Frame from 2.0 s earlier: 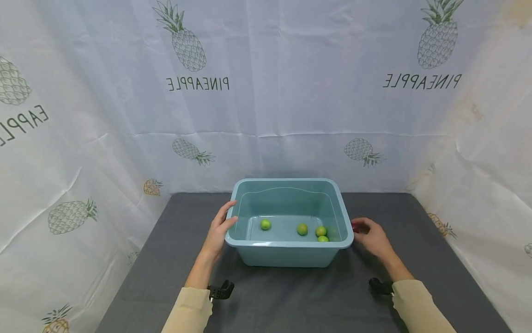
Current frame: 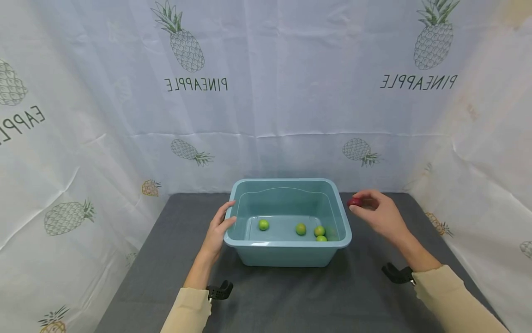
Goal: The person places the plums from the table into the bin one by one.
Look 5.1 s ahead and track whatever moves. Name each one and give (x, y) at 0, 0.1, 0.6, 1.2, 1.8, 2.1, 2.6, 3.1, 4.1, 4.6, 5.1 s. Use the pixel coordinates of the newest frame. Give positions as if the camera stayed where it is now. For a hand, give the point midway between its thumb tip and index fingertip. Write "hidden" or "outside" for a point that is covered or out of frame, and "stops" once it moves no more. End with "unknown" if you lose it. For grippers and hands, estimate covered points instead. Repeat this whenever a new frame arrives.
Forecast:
dark red plum: (355, 203) (353, 201) (337, 195) (320, 190) (303, 188) (298, 187) (285, 185) (276, 188) (268, 198) (266, 201) hidden
right hand: (355, 204) (354, 202) (338, 196) (321, 191) (302, 191) (296, 190) (283, 188) (274, 190) (265, 202) (263, 204) (267, 197)

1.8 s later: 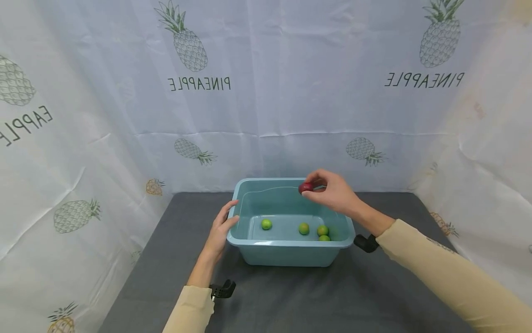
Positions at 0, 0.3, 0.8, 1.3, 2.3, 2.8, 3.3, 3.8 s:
dark red plum: (306, 188) (301, 187) (288, 185) (279, 187) (271, 197) (269, 200) hidden hidden
right hand: (305, 191) (299, 190) (286, 188) (277, 190) (268, 201) (266, 203) (269, 196) (283, 192)

